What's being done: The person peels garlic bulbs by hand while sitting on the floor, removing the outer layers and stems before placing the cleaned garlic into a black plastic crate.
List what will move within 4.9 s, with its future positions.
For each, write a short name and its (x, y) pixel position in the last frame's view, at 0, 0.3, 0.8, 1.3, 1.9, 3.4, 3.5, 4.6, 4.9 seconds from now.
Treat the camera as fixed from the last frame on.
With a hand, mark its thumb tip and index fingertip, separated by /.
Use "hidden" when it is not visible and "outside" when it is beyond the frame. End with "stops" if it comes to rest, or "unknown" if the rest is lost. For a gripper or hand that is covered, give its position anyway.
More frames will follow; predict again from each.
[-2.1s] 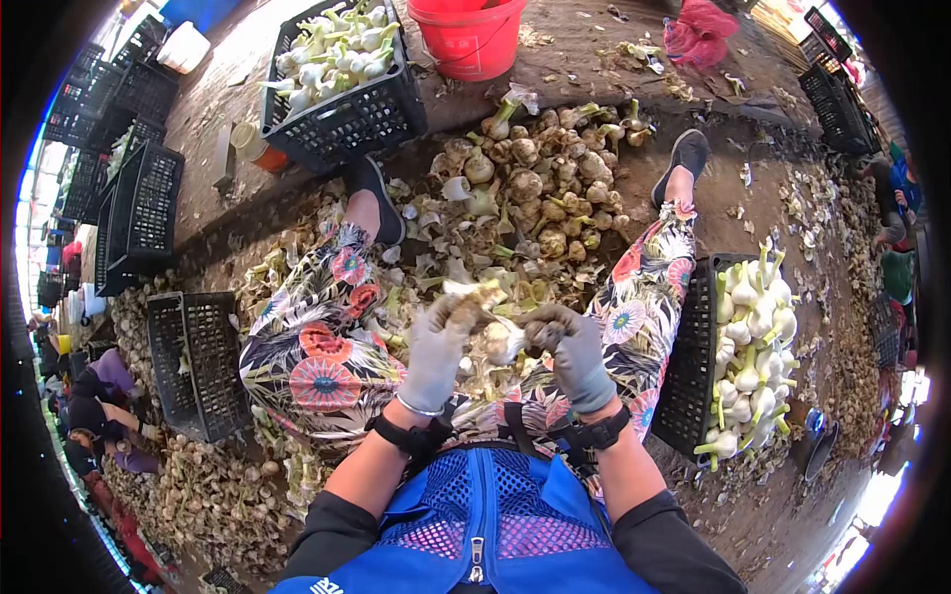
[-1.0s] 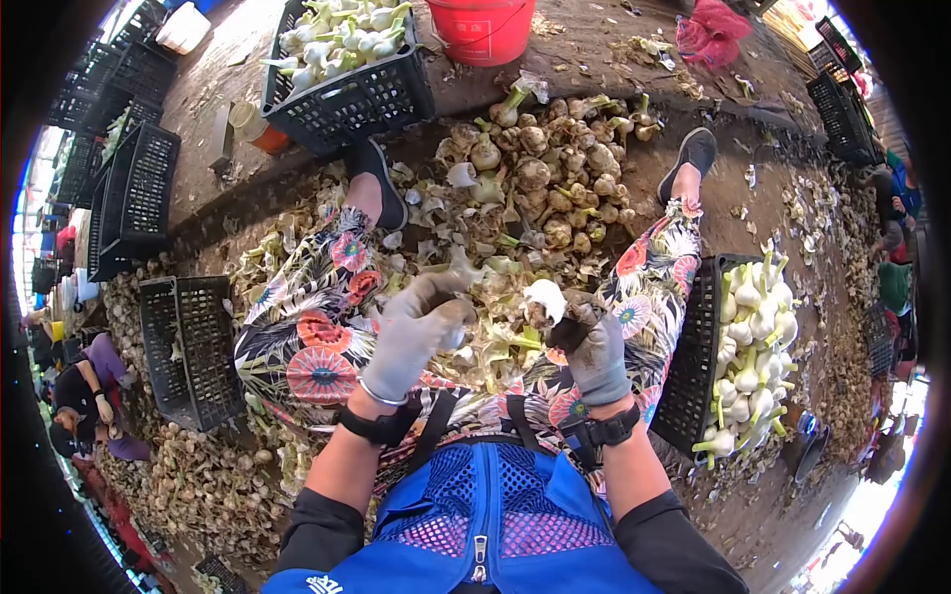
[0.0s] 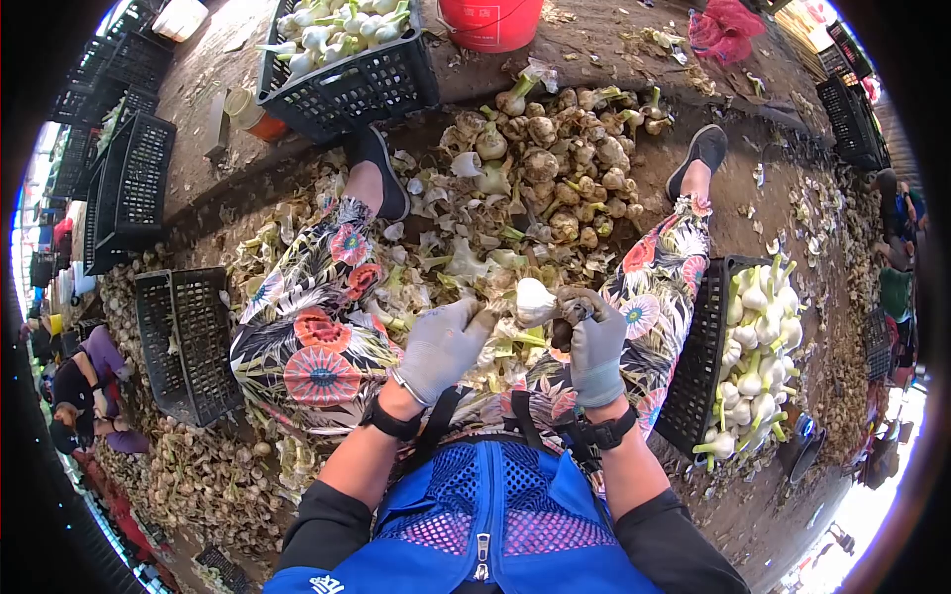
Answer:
garlic bulb: (533, 301) (523, 305) (368, 26) hidden hidden hidden hidden hidden hidden
large garlic bulb with stem: (563, 227) (563, 227) (565, 223) (525, 274) (518, 307) (497, 364) (504, 373) (534, 321) (531, 337)
left hand: (491, 318)/(478, 319) (492, 312)/(486, 308) (313, 68)/(377, 57) (535, 291)/(515, 234) (503, 301)/(513, 288) (496, 329)/(521, 349) (507, 346)/(525, 352) (502, 332)/(511, 313) (514, 341)/(522, 318)
right hand: (569, 310)/(557, 299) (555, 310)/(548, 302) (569, 235)/(568, 216) (565, 259)/(552, 242) (552, 314)/(545, 295) (545, 343)/(525, 329) (539, 341)/(525, 318) (558, 345)/(551, 317) (561, 340)/(550, 312)

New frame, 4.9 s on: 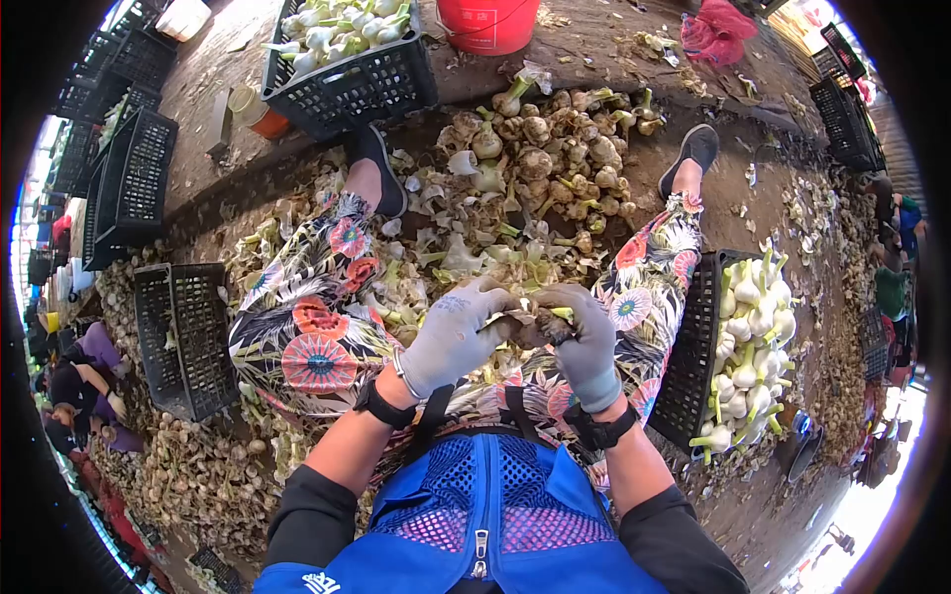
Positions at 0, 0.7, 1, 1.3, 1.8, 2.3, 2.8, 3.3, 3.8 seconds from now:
large garlic bulb with stem: (525, 322) (567, 301) (568, 309) (524, 334) (804, 375) (776, 323) hidden hidden hidden
small garlic bulb with stem: (582, 241) (582, 241) (582, 241) (582, 241) (582, 241) (582, 241) (582, 241) (541, 267) (499, 291)
left hand: (508, 325)/(516, 303) (531, 334)/(502, 331) (512, 313)/(501, 305) (535, 355)/(530, 342) (486, 315)/(491, 299) (496, 308)/(486, 309) (489, 268)/(487, 288) (504, 281)/(489, 255) (519, 306)/(497, 264)
right hand: (555, 325)/(543, 296) (596, 293)/(581, 285) (602, 301)/(578, 289) (561, 335)/(558, 325) (802, 398)/(815, 382) (786, 352)/(788, 349) (639, 234)/(626, 220) (548, 253)/(545, 244) (533, 295)/(522, 276)

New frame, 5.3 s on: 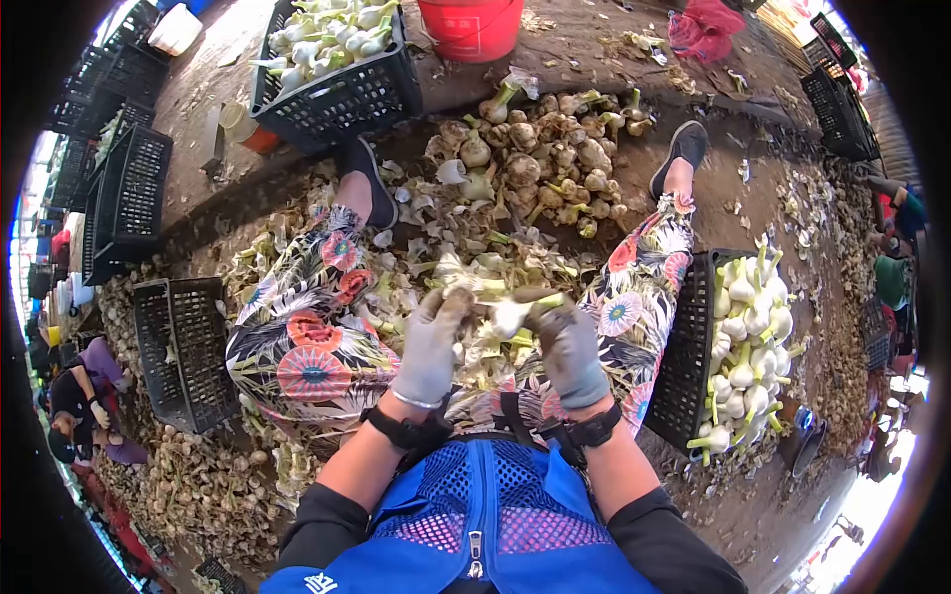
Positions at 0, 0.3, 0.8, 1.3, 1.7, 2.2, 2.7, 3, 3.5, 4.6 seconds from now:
small garlic bulb with stem: (508, 315) (542, 294) (532, 308) (481, 299) (474, 298) (470, 296) (475, 295) (470, 297) (326, 13) hidden
small garlic bulb with stem: (587, 227) (587, 227) (587, 227) (587, 227) (587, 227) (587, 227) (587, 227) (587, 227) (587, 227) (493, 295)
left hand: (455, 290)/(473, 294) (475, 342)/(470, 316) (499, 361)/(490, 356) (470, 287)/(480, 286) (465, 287)/(471, 283) (460, 290)/(464, 281) (467, 294)/(469, 281) (454, 290)/(460, 278) (309, 97)/(328, 85) (494, 306)/(493, 283)
right hand: (539, 308)/(526, 297) (581, 299)/(560, 285) (564, 292)/(546, 288) (515, 300)/(501, 309) (514, 327)/(505, 318) (515, 318)/(508, 297) (511, 316)/(500, 305) (505, 320)/(497, 313) (569, 256)/(573, 245) (518, 300)/(515, 286)

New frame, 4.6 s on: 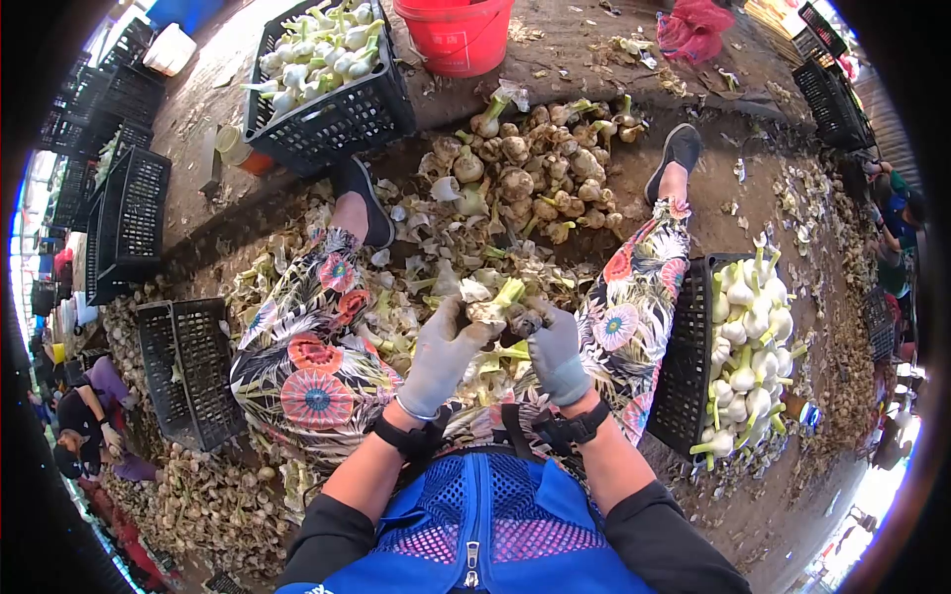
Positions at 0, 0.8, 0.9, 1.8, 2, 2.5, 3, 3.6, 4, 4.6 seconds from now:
small garlic bulb with stem: (489, 312) (491, 355) (490, 347) (532, 314) (516, 325) (500, 320) (498, 323) (481, 331) (358, 160) hidden
garlic bulb with long stem: (557, 232) (557, 232) (557, 232) (557, 232) (557, 232) (557, 232) (557, 232) (557, 232) (557, 232) (512, 294)
left hand: (487, 325)/(486, 303) (476, 329)/(507, 349) (470, 325)/(501, 339) (502, 351)/(493, 346) (492, 329)/(489, 312) (491, 317)/(496, 313) (499, 312)/(499, 310) (473, 311)/(488, 308) (327, 143)/(359, 138) (529, 303)/(498, 260)
right hand: (512, 318)/(510, 303) (524, 328)/(527, 288) (518, 341)/(521, 301) (553, 305)/(541, 300) (542, 311)/(528, 308) (514, 309)/(505, 311) (524, 308)/(519, 285) (509, 294)/(520, 260) (569, 260)/(579, 237) (539, 262)/(531, 244)

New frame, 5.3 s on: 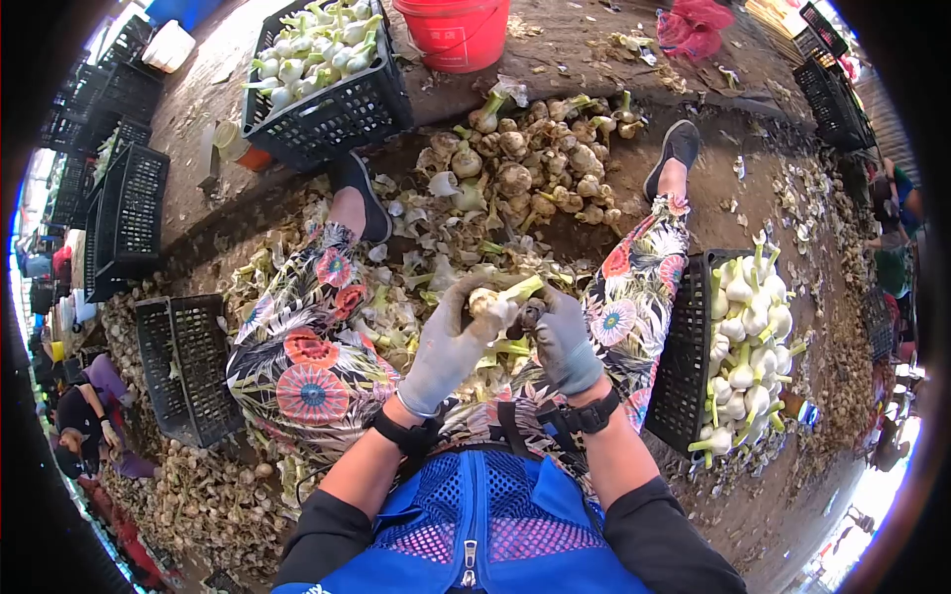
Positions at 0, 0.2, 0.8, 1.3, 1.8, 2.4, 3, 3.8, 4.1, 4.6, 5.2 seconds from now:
garlic bulb with long stem: (492, 304) (482, 334) (488, 312) (482, 315) (494, 343) (523, 308) (502, 329) (526, 322) (522, 325) (509, 319) (470, 310)
left hand: (491, 307)/(488, 280) (458, 297)/(496, 315) (485, 310)/(480, 289) (468, 308)/(482, 301) (472, 308)/(509, 322) (476, 337)/(456, 322) (479, 324)/(487, 302) (493, 359)/(485, 348) (507, 345)/(505, 342) (497, 311)/(497, 283) (465, 291)/(474, 295)
right hand: (516, 310)/(505, 284) (518, 320)/(497, 298) (518, 316)/(508, 307) (512, 321)/(500, 295) (517, 328)/(516, 281) (545, 305)/(539, 293) (524, 322)/(513, 305) (545, 316)/(534, 304) (533, 302)/(525, 300) (513, 308)/(496, 300) (495, 333)/(482, 325)

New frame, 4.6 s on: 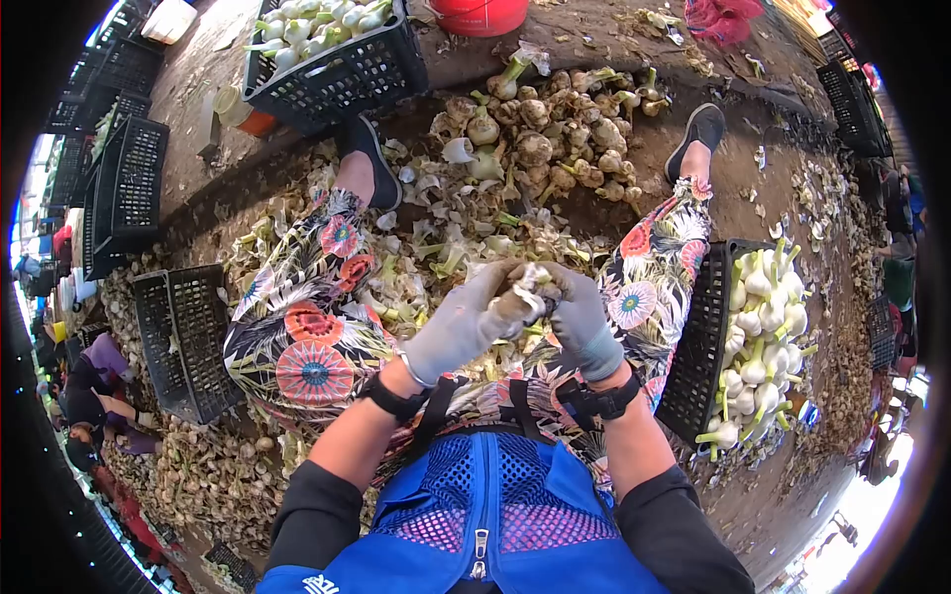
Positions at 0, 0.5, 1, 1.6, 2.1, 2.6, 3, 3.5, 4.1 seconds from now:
garlic bulb with long stem: (528, 297) (485, 286) (496, 291) (493, 297) (490, 302) (422, 273) (226, 34) hidden hidden
left hand: (522, 292)/(520, 260) (485, 267)/(493, 271) (485, 270)/(503, 270) (492, 298)/(486, 276) (472, 273)/(498, 265) (418, 276)/(443, 270) (247, 106)/(260, 94) (443, 240)/(463, 235) (434, 371)/(410, 304)
right hand: (535, 287)/(518, 278) (513, 313)/(499, 303) (520, 254)/(515, 243) (437, 267)/(444, 206) (503, 232)/(485, 205) (414, 307)/(399, 289) (530, 213)/(518, 188) (530, 173)/(531, 150) (493, 275)/(492, 266)

